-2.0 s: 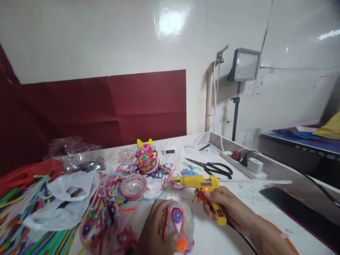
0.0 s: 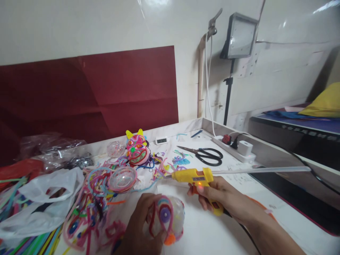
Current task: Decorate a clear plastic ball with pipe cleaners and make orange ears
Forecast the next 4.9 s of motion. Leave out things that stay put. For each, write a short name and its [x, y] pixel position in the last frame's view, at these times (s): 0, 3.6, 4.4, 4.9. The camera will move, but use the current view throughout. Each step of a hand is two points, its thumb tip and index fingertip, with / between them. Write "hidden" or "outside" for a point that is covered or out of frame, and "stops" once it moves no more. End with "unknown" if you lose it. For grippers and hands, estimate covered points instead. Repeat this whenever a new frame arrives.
decorated clear plastic ball: [167, 220] hidden hidden [171, 226]
yellow hot glue gun: [197, 180] [183, 179] [194, 183] [203, 189]
right hand: [196, 187]/[191, 197] [192, 185]/[200, 196] [203, 189]/[204, 203] [211, 196]/[204, 210]

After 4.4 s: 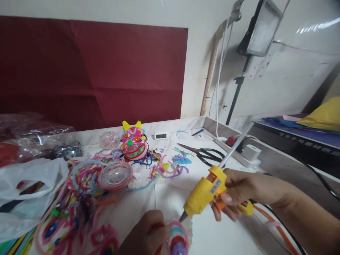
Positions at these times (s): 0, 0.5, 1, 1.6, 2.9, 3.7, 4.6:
yellow hot glue gun: [208, 192] [218, 199] [220, 204] [232, 205] [207, 238] stops
right hand: [221, 201]/[219, 217] [229, 210]/[216, 224] [230, 215]/[215, 235] [242, 221]/[223, 236] [174, 209]/[172, 213] [176, 216]/[173, 219] [167, 217]/[179, 218]

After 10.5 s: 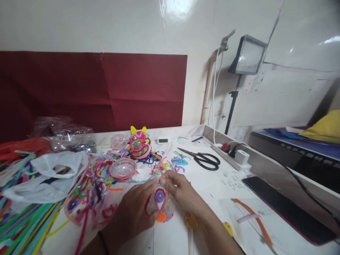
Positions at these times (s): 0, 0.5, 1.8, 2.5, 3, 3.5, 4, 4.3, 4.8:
left hand: [154, 207]/[157, 187] [154, 208]/[157, 186] [154, 204]/[155, 182] [154, 201]/[156, 181] [154, 201]/[155, 181] [154, 201]/[155, 182] [151, 199]/[155, 181] stops
right hand: [161, 179]/[163, 186] [161, 180]/[160, 185] [163, 188]/[157, 180] [162, 186]/[156, 178] [163, 186]/[157, 178] [163, 186]/[157, 178] [163, 187]/[156, 179] [163, 187]/[155, 179] [162, 191]/[156, 178]

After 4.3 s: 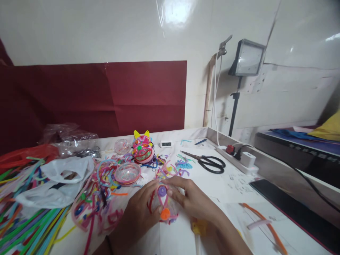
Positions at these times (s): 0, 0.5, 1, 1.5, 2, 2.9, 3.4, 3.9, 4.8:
right hand: [168, 190]/[160, 183] [167, 195]/[160, 182] [166, 194]/[161, 182] [165, 193]/[161, 182] [167, 196]/[161, 181] [167, 199]/[161, 183] stops

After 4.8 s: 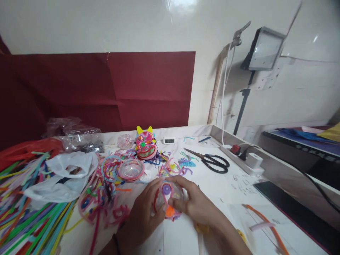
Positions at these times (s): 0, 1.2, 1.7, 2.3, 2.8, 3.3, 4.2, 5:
left hand: [163, 203]/[164, 183] [164, 197]/[165, 182] [165, 197]/[166, 175] [166, 197]/[170, 176] [166, 196]/[170, 177] [167, 197]/[173, 179] [163, 194]/[171, 183] [164, 197]/[170, 183]
right hand: [173, 200]/[166, 183] [172, 200]/[166, 179] [172, 201]/[165, 178] [170, 199]/[167, 179] [170, 198]/[169, 182] [171, 199]/[170, 182] [176, 198]/[172, 195] [171, 207]/[170, 206]

